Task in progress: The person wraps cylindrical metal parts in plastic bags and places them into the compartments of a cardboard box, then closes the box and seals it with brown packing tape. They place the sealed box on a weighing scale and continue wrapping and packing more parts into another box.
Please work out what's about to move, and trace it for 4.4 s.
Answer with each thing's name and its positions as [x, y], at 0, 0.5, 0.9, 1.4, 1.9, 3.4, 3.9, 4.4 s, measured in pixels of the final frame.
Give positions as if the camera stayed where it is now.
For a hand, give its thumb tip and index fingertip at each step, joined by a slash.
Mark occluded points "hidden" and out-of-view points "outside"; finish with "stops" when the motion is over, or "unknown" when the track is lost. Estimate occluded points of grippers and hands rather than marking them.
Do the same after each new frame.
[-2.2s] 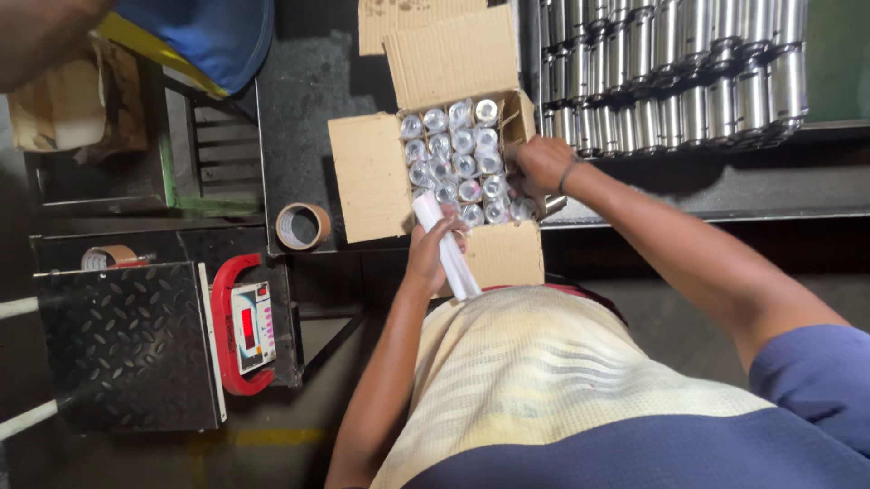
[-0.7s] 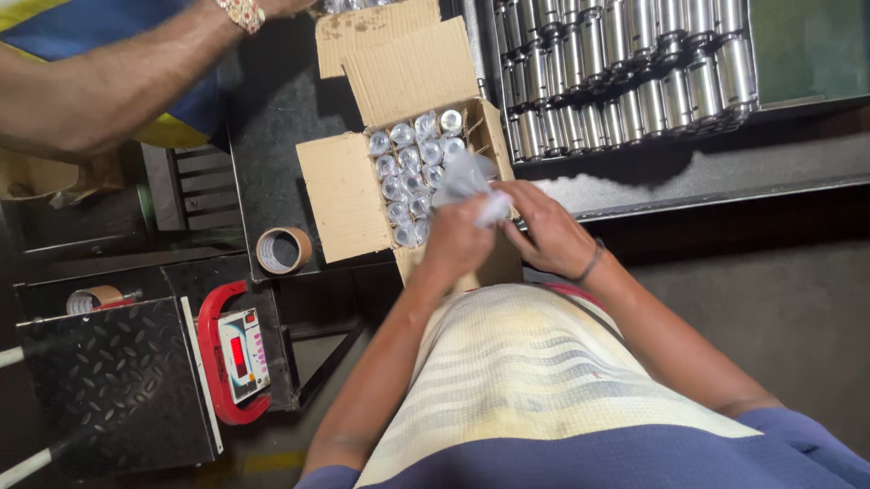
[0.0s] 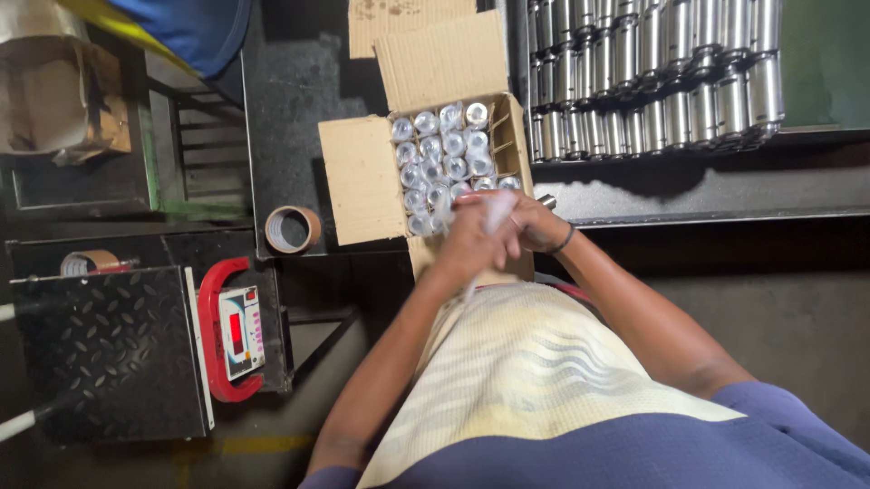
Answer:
bundle of plastic bags: [492, 224] [437, 246] [434, 246] [462, 217] [500, 173] [430, 240] [432, 237] [448, 211]
cylindrical metal part: [498, 193] [501, 153] [503, 164] hidden hidden hidden [497, 159] [497, 159]
cylindrical metal part: hidden hidden hidden hidden [553, 191] [515, 150] [499, 132] [495, 139]
clear plastic bag: [455, 211] [503, 161] [504, 168] hidden hidden hidden hidden hidden
clear plastic bag: hidden hidden hidden hidden [517, 198] [488, 141] [500, 139] hidden
left hand: [504, 210]/[506, 219] [444, 203]/[449, 213] [437, 216]/[445, 209] [461, 187]/[465, 168] [510, 184]/[503, 185] [435, 204]/[440, 212] [439, 213]/[444, 205] [460, 179]/[457, 173]
right hand: [494, 213]/[465, 206] [490, 168]/[498, 153] [506, 168]/[507, 144] [490, 188]/[495, 183] [532, 208]/[540, 188] [500, 153]/[504, 139] [511, 131]/[507, 114] [498, 175]/[497, 183]

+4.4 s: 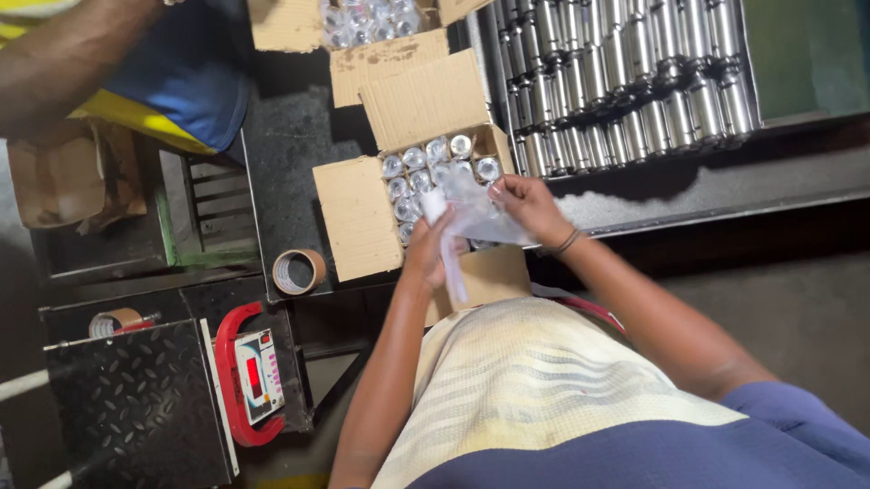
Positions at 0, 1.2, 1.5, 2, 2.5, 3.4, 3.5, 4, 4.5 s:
white cardboard box: [446, 193] [446, 193] [446, 193] [446, 193] [439, 197] [441, 253] [439, 255] stops
brown packing tape roll: [298, 272] [298, 272] [298, 272] [298, 272] [298, 272] [298, 272] [298, 272] [298, 272] [411, 222]
bundle of plastic bags: [444, 242] [445, 236] [431, 275] [395, 291] [400, 271] [399, 270] [400, 270] [411, 305] [422, 288]
cylindrical metal part: hidden [502, 248] [487, 148] [480, 143] [479, 147] hidden hidden hidden hidden
clear plastic bag: [483, 211] [490, 243] [495, 174] [487, 175] [479, 149] hidden hidden hidden hidden
left hand: [453, 210]/[450, 204] [457, 205]/[462, 209] [435, 236]/[446, 246] [404, 288]/[398, 289] [414, 263]/[420, 265] [431, 250]/[426, 224] [428, 255]/[424, 221] [445, 278]/[436, 252] [444, 273]/[423, 248]
right hand: [488, 203]/[488, 211] [498, 219]/[485, 210] [476, 151]/[485, 131] [461, 138]/[458, 139] [534, 242]/[516, 255] [470, 276]/[490, 224] [516, 251]/[537, 208] [415, 261]/[415, 246] [390, 239]/[372, 226]

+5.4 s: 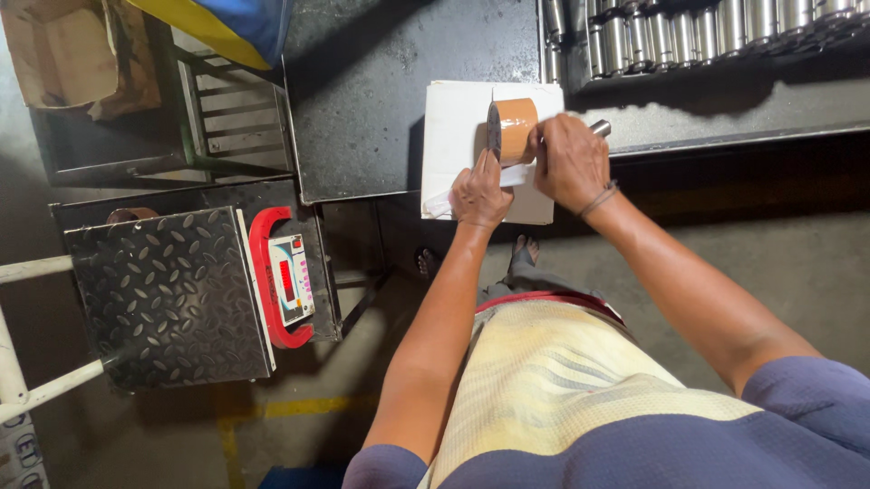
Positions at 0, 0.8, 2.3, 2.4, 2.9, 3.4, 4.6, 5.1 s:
brown packing tape roll: [513, 132] [513, 131] [510, 132] [511, 132] [509, 131] [509, 130] [484, 152] hidden
bundle of plastic bags: [469, 193] [470, 192] [469, 193] [469, 192] [468, 192] [469, 192] [468, 187] [473, 220]
left hand: [497, 181]/[497, 154] [499, 179]/[495, 154] [509, 175]/[497, 153] [507, 175]/[497, 154] [508, 174]/[495, 155] [508, 176]/[496, 154] [513, 152]/[473, 155] [503, 208]/[486, 203]
right hand: [545, 143]/[543, 137] [540, 146]/[546, 138] [540, 135]/[542, 129] [538, 140]/[543, 133] [541, 131]/[540, 131] [532, 131]/[536, 129] [481, 78]/[484, 59] [411, 81]/[434, 58]

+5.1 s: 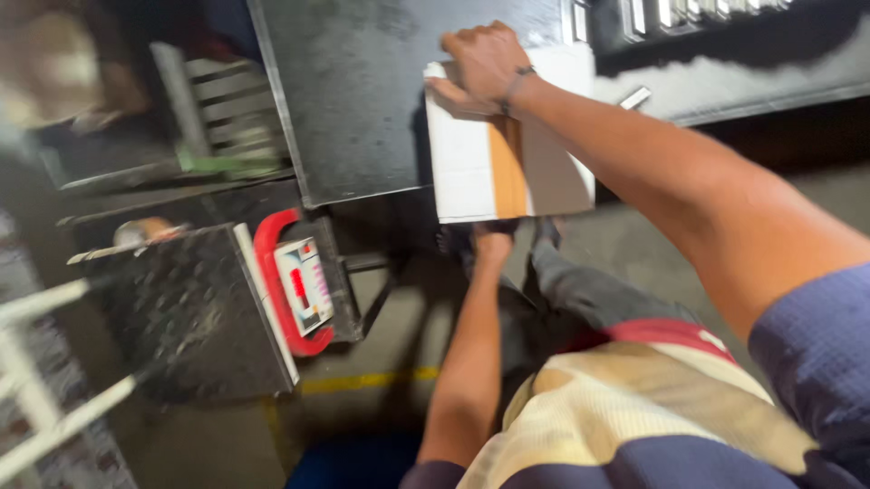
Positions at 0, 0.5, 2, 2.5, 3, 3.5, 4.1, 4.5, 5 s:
white cardboard box: [510, 139] [512, 127] [368, 216] [212, 297] [210, 275] [327, 271] [751, 397] outside outside
bundle of plastic bags: [492, 221] [498, 247] hidden [319, 391] [171, 354] [476, 344] [821, 331] outside hidden
left hand: [525, 201]/[506, 194] [514, 236]/[514, 228] [371, 320]/[358, 301] [299, 369]/[308, 369] [154, 350]/[162, 336] [370, 323]/[379, 306] [821, 357]/[789, 347] outside outside
right hand: [408, 72]/[435, 39] [503, 219]/[500, 229] [344, 95]/[344, 118] [209, 234]/[229, 229] [133, 227]/[141, 235] [220, 301]/[233, 302] outside/[786, 486] outside outside

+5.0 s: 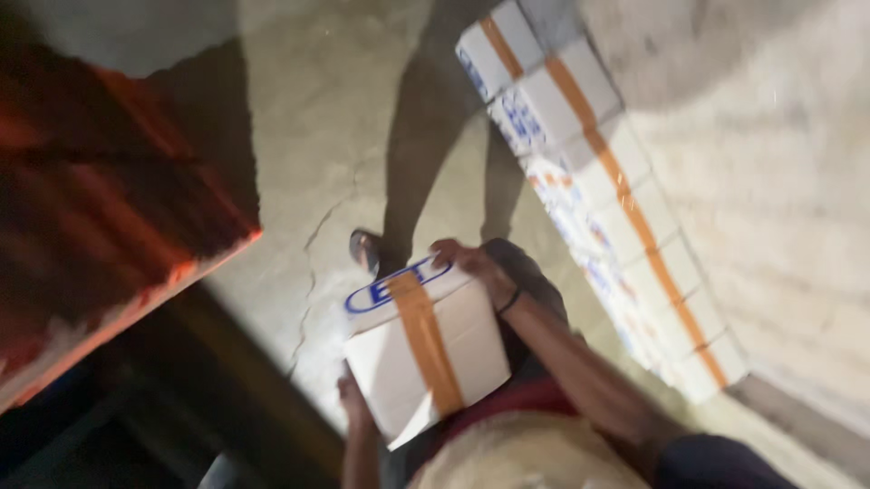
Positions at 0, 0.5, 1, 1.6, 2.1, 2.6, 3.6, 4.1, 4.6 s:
white cardboard box: [426, 346] [460, 61] [488, 38] hidden hidden hidden hidden hidden hidden
left hand: [351, 351]/[364, 335] [429, 93]/[441, 99] [512, 157]/[500, 155] outside outside outside outside outside outside
right hand: [452, 255]/[429, 262] outside [490, 89]/[491, 91] [492, 377]/[500, 369] outside outside outside outside outside

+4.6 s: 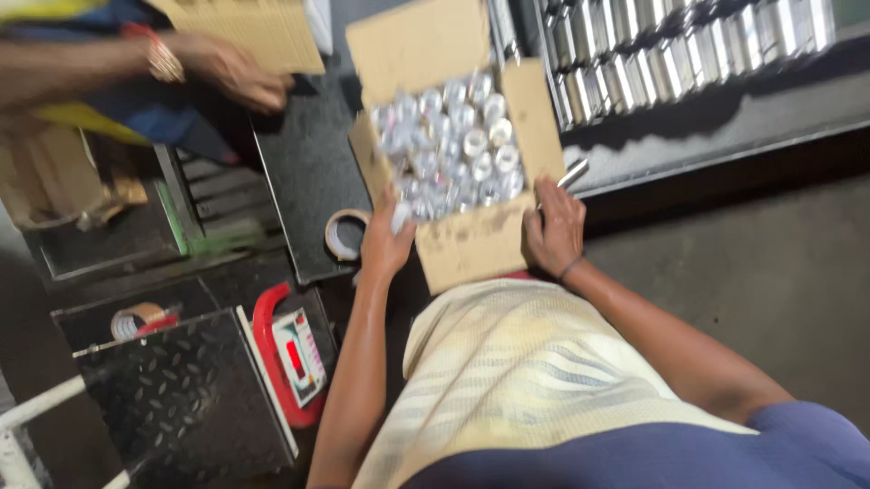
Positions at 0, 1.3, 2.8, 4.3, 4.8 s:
cardboard box with stained flap: [449, 149] [468, 153] [474, 146] stops
bundle of plastic bags: [398, 221] [408, 244] [479, 177] [417, 260] [385, 176]
cylindrical metal part: hidden [589, 92] [595, 85] hidden [486, 136]
clear plastic bag: hidden hidden [493, 150] [433, 129] [468, 130]
left hand: [411, 220]/[386, 185] [423, 218]/[415, 199] [501, 168]/[484, 182] [410, 223]/[417, 229] [422, 160]/[388, 114]
right hand: [532, 210]/[542, 177] [534, 175]/[549, 167] [585, 104]/[609, 105] [421, 160]/[424, 152] [493, 118]/[488, 128]

